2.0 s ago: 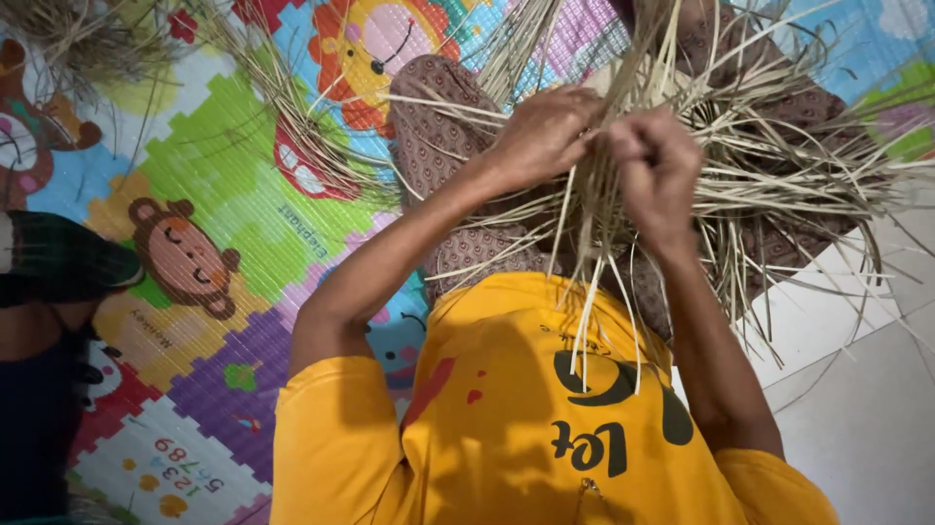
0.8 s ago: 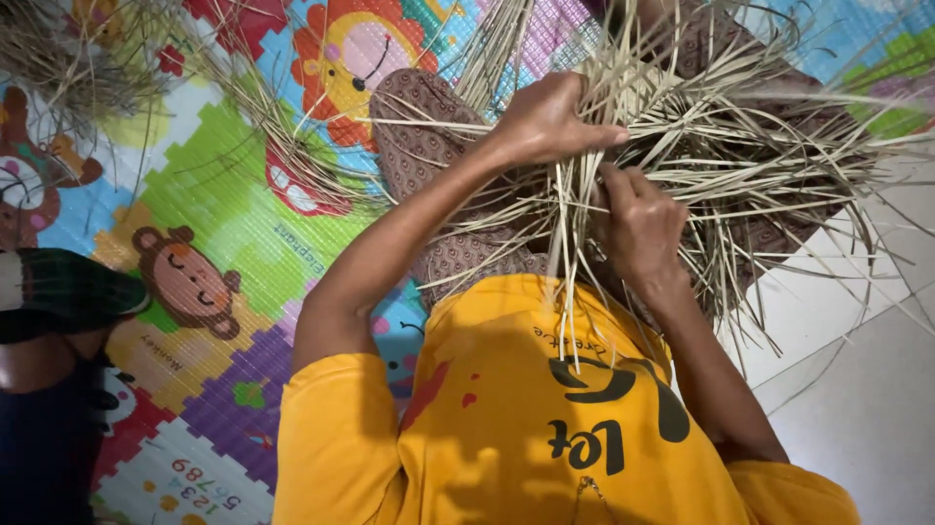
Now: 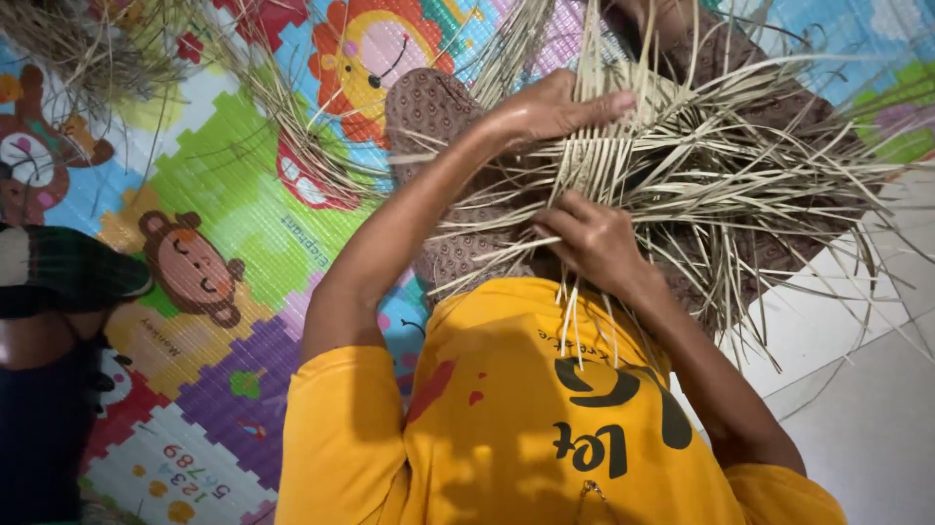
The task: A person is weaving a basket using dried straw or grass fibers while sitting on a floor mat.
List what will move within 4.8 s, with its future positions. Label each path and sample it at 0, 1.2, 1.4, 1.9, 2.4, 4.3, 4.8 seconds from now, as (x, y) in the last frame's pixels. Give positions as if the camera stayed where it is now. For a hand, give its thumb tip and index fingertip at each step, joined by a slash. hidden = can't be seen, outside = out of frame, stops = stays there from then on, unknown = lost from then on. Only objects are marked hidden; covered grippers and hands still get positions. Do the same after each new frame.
left hand: (620, 102)/(569, 91) (557, 141)/(555, 138) (549, 138)/(552, 136) (555, 140)/(555, 139) (557, 130)/(554, 131) (514, 166)/(513, 166) (548, 141)/(539, 138)
right hand: (545, 220)/(541, 215) (591, 109)/(593, 112) (592, 99)/(594, 101) (599, 90)/(596, 91) (671, 105)/(664, 91) (885, 145)/outside (609, 153)/(619, 152)

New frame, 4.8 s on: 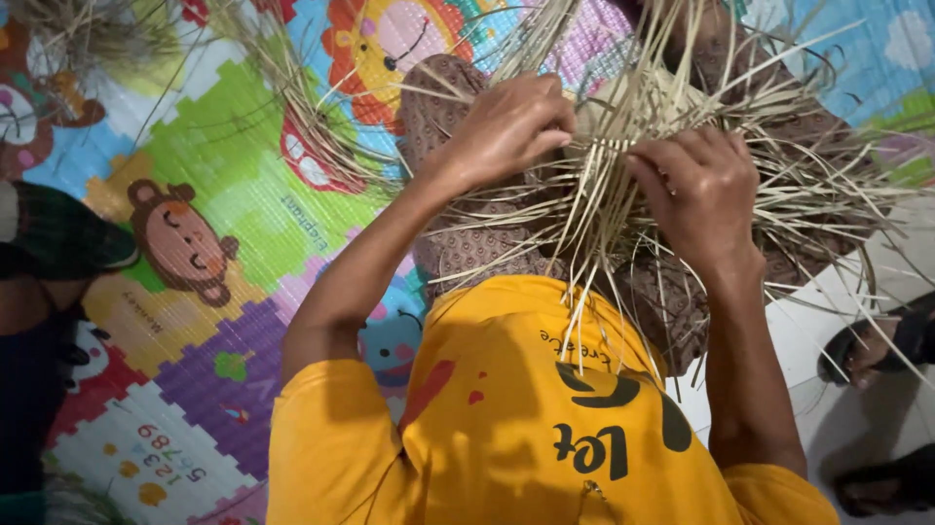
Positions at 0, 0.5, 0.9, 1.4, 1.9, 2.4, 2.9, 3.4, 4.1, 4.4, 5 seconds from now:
partly woven straw basket: (640, 134) (620, 131) (610, 134) (631, 131) (646, 136) (646, 132) (662, 136) (659, 138) (659, 140) (659, 138) (654, 133)
left hand: (568, 137)/(559, 133) (473, 142)/(473, 141) (412, 141)/(408, 146) (459, 121)/(459, 77) (583, 129)/(577, 130) (583, 150)/(593, 126) (588, 134)/(598, 123) (585, 138)/(582, 139) (590, 139)/(591, 125) (591, 134)/(589, 123) (587, 132)/(588, 118)
right hand: (630, 153)/(640, 154) (625, 152)/(634, 138) (626, 142)/(635, 129) (627, 150)/(637, 148) (629, 152)/(639, 156) (628, 152)/(638, 149) (884, 162)/(904, 161) (804, 206)/(811, 204) (612, 210)/(620, 172) (606, 208)/(600, 186) (614, 148)/(611, 127)

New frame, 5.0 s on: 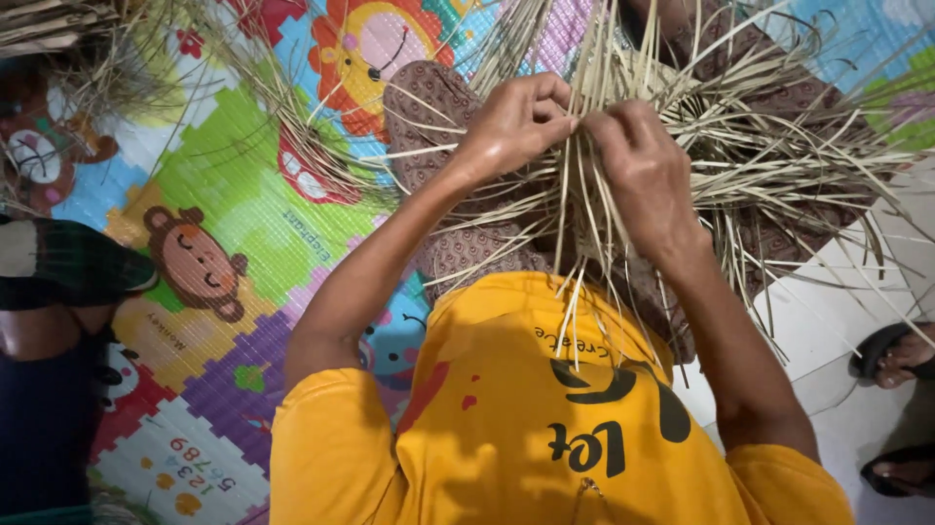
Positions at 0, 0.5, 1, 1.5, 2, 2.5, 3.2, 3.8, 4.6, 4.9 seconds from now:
left hand: (568, 125)/(567, 111) (555, 136)/(556, 122) (575, 131)/(565, 112) (559, 136)/(563, 124) (568, 131)/(573, 111) (563, 138)/(570, 125) (571, 137)/(578, 129) (576, 134)/(570, 142) (570, 121)/(570, 119) (568, 124)/(564, 126)
right hand: (597, 138)/(591, 117) (572, 106)/(581, 105) (573, 122)/(577, 120) (567, 131)/(582, 110) (578, 143)/(577, 144) (582, 137)/(584, 135) (590, 113)/(604, 96) (595, 135)/(596, 136) (584, 135)/(597, 137) (585, 136)/(585, 132)

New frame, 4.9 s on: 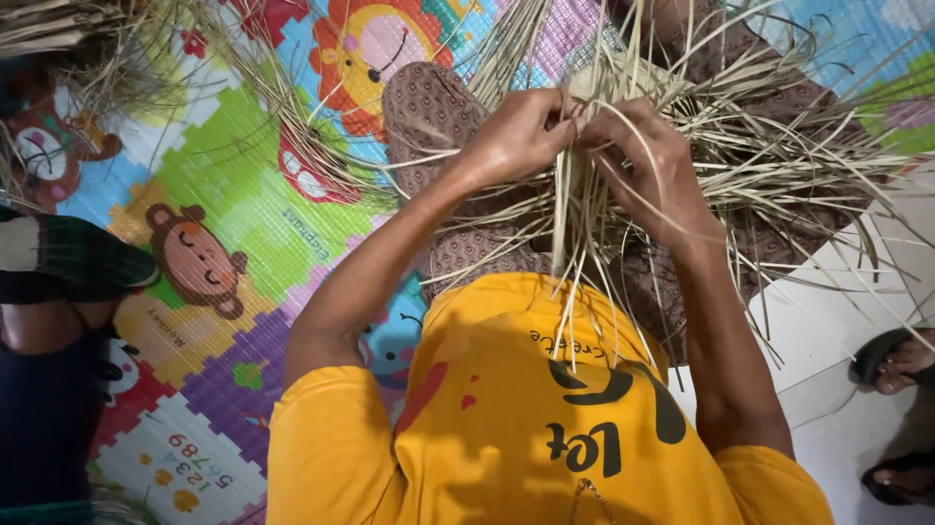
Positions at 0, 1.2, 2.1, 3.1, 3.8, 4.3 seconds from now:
left hand: (571, 129)/(567, 131) (600, 133)/(575, 137) (580, 125)/(563, 132) (594, 106)/(554, 137) (585, 101)/(545, 132) (597, 112)/(561, 131)
right hand: (588, 142)/(588, 137) (566, 199)/(575, 180) (786, 269)/(791, 251) (683, 190)/(695, 179) (602, 198)/(600, 195) (577, 229)/(585, 242)

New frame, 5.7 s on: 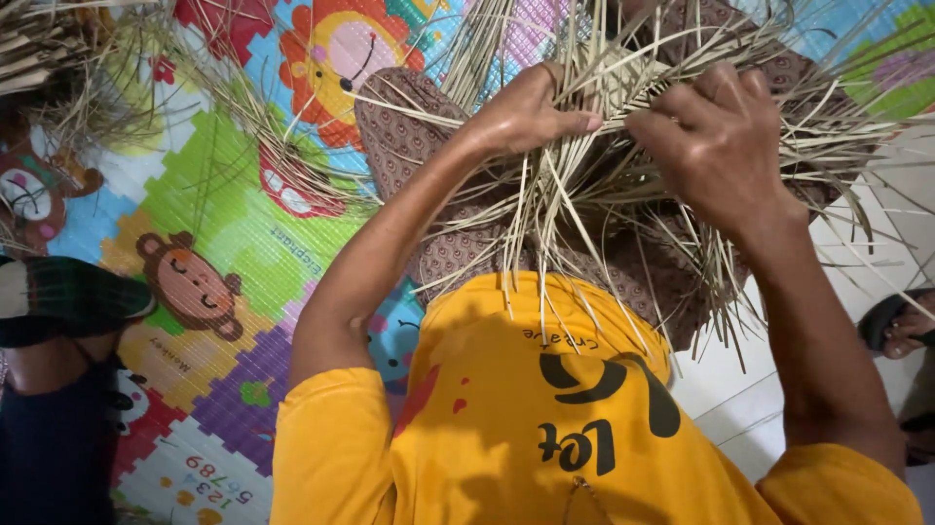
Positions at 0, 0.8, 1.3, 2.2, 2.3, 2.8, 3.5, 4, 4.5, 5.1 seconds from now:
partly woven straw basket: (621, 114) (615, 105) (616, 107) (611, 122) (611, 118) (596, 115) (589, 120) stops
left hand: (597, 124)/(575, 93) (594, 131)/(561, 72) (607, 123)/(569, 80) (563, 131)/(544, 115) (553, 131)/(538, 129) (543, 143)/(542, 144) (522, 139)/(519, 139) (515, 127)/(522, 131) (517, 129)/(514, 134) (517, 127)/(514, 123)
right hand: (649, 97)/(644, 107) outside (607, 118)/(608, 104) (606, 157)/(599, 128) (593, 160)/(589, 149) (509, 161)/(504, 159) (442, 179)/(418, 153) (517, 181)/(493, 160) (525, 117)/(537, 122) (534, 111)/(546, 111)

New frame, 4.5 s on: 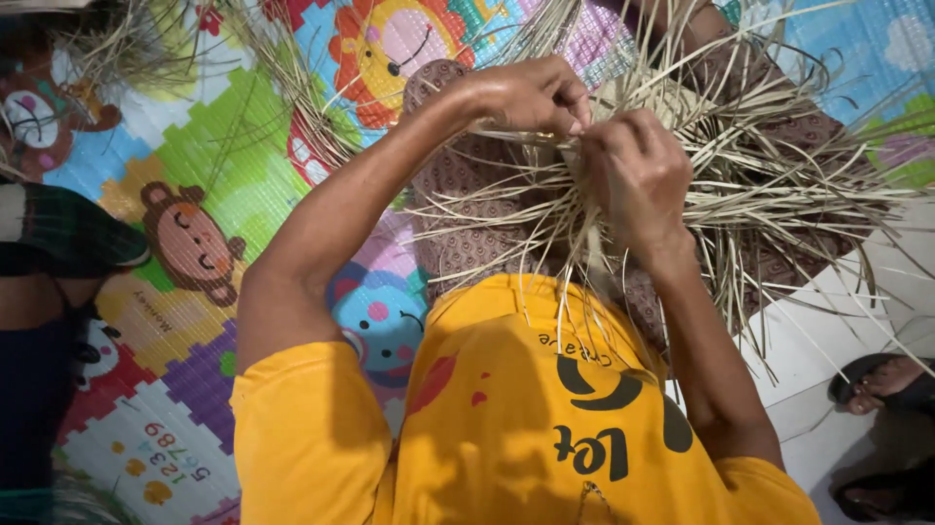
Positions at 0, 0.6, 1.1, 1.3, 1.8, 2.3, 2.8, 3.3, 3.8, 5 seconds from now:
left hand: (573, 134)/(570, 138) (573, 132)/(571, 128) (577, 124)/(579, 119) (572, 125)/(573, 118) (577, 127)/(567, 134) (580, 131)/(583, 125) (579, 135)/(575, 125) (583, 120)/(591, 87) (591, 121)/(580, 121) (588, 130)/(586, 121)
right hand: (589, 123)/(599, 131) (595, 120)/(606, 123) (596, 121)/(602, 119) (595, 124)/(598, 121) (599, 123)/(601, 125) (605, 119)/(605, 119) (579, 133)/(593, 138) (592, 95)/(595, 95) (617, 157)/(625, 159) (614, 149)/(629, 144)

